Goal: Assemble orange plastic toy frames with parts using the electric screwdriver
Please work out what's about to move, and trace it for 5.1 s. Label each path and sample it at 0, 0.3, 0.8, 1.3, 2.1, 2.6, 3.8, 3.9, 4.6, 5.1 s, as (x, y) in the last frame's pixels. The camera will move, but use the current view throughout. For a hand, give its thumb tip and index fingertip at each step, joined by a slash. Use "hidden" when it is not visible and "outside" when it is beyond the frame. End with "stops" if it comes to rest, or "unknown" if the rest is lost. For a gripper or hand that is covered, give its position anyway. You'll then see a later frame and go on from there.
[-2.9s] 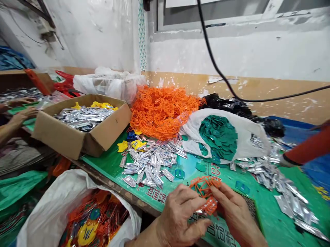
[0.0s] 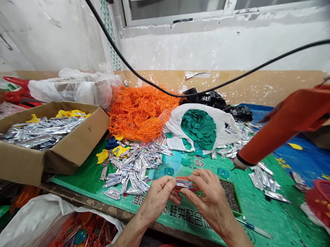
orange plastic toy frame: (183, 182) (182, 177) (185, 183) (190, 193) (193, 186) (192, 188) (184, 190) (176, 196) (180, 204) (180, 203)
silver plastic side panel: (184, 184) (185, 183) (185, 196) (186, 212) (191, 203) (189, 204) (187, 203) (178, 205) (180, 197) (180, 196)
orange electric screwdriver: (278, 129) (278, 129) (278, 129) (278, 129) (278, 129) (278, 129) (278, 129) (278, 129) (278, 129) (263, 120)
left hand: (178, 178)/(182, 187) (181, 183)/(187, 186) (184, 195)/(188, 199) (191, 220)/(192, 207) (187, 205)/(188, 196) (182, 204)/(187, 206) (181, 203)/(187, 211) (178, 209)/(179, 222) (182, 204)/(186, 207) (181, 203)/(186, 203)
right hand: (183, 186)/(184, 183) (191, 188)/(190, 188) (192, 199)/(191, 198) (199, 216)/(198, 214) (203, 206)/(197, 201) (203, 207)/(196, 202) (189, 203)/(188, 208) (179, 203)/(183, 210) unknown

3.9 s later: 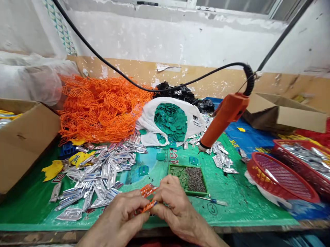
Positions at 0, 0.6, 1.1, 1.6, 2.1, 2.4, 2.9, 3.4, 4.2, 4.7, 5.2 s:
orange plastic toy frame: (148, 197) (154, 203) (154, 202) (158, 200) (158, 200) (158, 199) (158, 200) (157, 201) (156, 203) stops
silver plastic side panel: (151, 206) (154, 196) (154, 194) (156, 195) (157, 194) stops
orange electric screwdriver: (222, 121) (222, 121) (218, 111) (201, 137) (198, 140) (198, 140) (199, 140) (205, 147) (198, 151) (202, 151) (203, 154)
left hand: (151, 210)/(152, 223) (155, 203)/(161, 204) (155, 202)/(160, 200) (158, 202)/(161, 202) (160, 200)/(160, 200) (160, 200)/(160, 200) (159, 201)/(162, 199) (161, 201)/(164, 197) stops

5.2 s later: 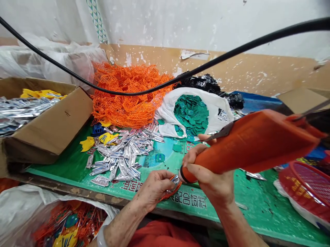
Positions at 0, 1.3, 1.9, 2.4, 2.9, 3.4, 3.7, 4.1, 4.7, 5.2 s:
orange plastic toy frame: (172, 191) (171, 186) (173, 181) (173, 174) (178, 178) (175, 179) (176, 180) (176, 181) stops
silver plastic side panel: (174, 180) (171, 178) (170, 177) (170, 173) (178, 177) (175, 176) stops
orange electric screwdriver: (242, 148) (228, 140) (230, 141) (248, 138) (256, 152) (241, 150) (238, 150) (238, 149) (236, 149) (240, 140)
left hand: (177, 187)/(178, 184) (175, 181)/(174, 172) (172, 189)/(173, 169) (172, 181)/(174, 178) (176, 178)/(178, 179) (175, 175)/(181, 178) (176, 175)/(182, 178) (175, 176)/(183, 178) (175, 175)/(181, 180) (171, 176)/(176, 187)
right hand: (188, 161)/(197, 147) (199, 147)/(204, 147) (200, 148)/(204, 148) (211, 144)/(220, 142) (226, 151)/(241, 135) (208, 157)/(220, 138) (208, 157)/(219, 136) (203, 158)/(216, 134) (193, 160)/(210, 129) (179, 163)/(187, 158)

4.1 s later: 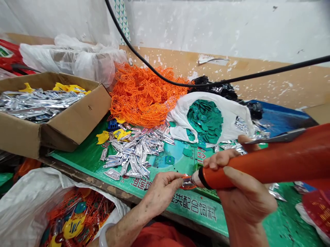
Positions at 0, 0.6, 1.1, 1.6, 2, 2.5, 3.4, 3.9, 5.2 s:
orange plastic toy frame: (188, 185) (187, 186) (189, 187) (190, 189) (187, 190) (187, 187) (188, 182) (179, 174) (179, 183)
silver plastic side panel: (187, 182) (185, 181) (186, 182) (185, 184) hidden hidden (185, 179) (176, 171) (179, 180)
left hand: (187, 180)/(194, 183) (187, 179)/(193, 185) (182, 179)/(186, 192) (181, 181)/(182, 192) (181, 181)/(181, 191) unknown
right hand: (225, 166)/(241, 143) (215, 167)/(235, 137) (197, 167)/(207, 164) (193, 171)/(199, 175) (191, 176)/(197, 179) (204, 168)/(220, 141) (234, 138)/(248, 136) (201, 177)/(209, 156) (181, 185)/(178, 185)

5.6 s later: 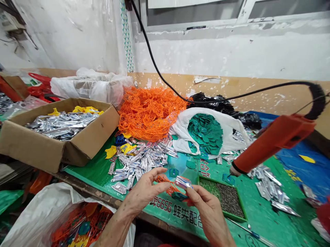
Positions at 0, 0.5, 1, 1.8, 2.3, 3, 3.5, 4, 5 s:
orange plastic toy frame: (170, 187) (172, 195) (158, 193) (109, 184) (129, 194) (169, 184) (174, 179) stops
silver plastic side panel: (184, 183) (178, 185) (169, 187) (117, 176) (135, 184) hidden hidden hidden hidden
yellow plastic hood piece: (127, 148) (127, 148) (127, 148) (125, 148) (139, 155) (174, 171) (195, 189) stops
left hand: (171, 185)/(169, 173) (168, 180)/(167, 178) (154, 184)/(157, 177) (102, 174)/(108, 166) (124, 177)/(130, 171) (169, 184)/(176, 188) (177, 198)/(194, 180) (185, 204)/(198, 186) (183, 204)/(198, 189)
right hand: (187, 187)/(179, 189) (183, 182)/(176, 188) (160, 172)/(166, 181) (123, 147)/(126, 144) unknown

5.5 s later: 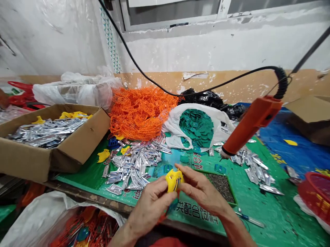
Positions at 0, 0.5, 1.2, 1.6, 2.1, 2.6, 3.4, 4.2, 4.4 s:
orange plastic toy frame: (163, 211) (168, 215) (178, 225) (177, 224) (182, 224) (182, 222) stops
orange electric screwdriver: (249, 126) (249, 126) (249, 126) (226, 133) (232, 148) (230, 148) (249, 142) (233, 154) (232, 155)
yellow plastic hood piece: (174, 180) (172, 184) (183, 193) (182, 193) (186, 193) stops
left hand: (176, 192)/(179, 199) (174, 182)/(174, 191) (185, 195)/(186, 200) (184, 196)/(185, 199) (189, 195)/(190, 199) (189, 195)/(190, 197) (190, 195)/(186, 199) (188, 194)/(189, 195) (188, 193)/(189, 195)
right hand: (176, 183)/(170, 166) (174, 185)/(167, 183) (256, 128)/(298, 113) (207, 137)/(214, 130) (211, 151)/(218, 149) (210, 152)/(218, 144) (220, 150)/(231, 137) (202, 163)/(213, 145) (201, 165)/(212, 147)

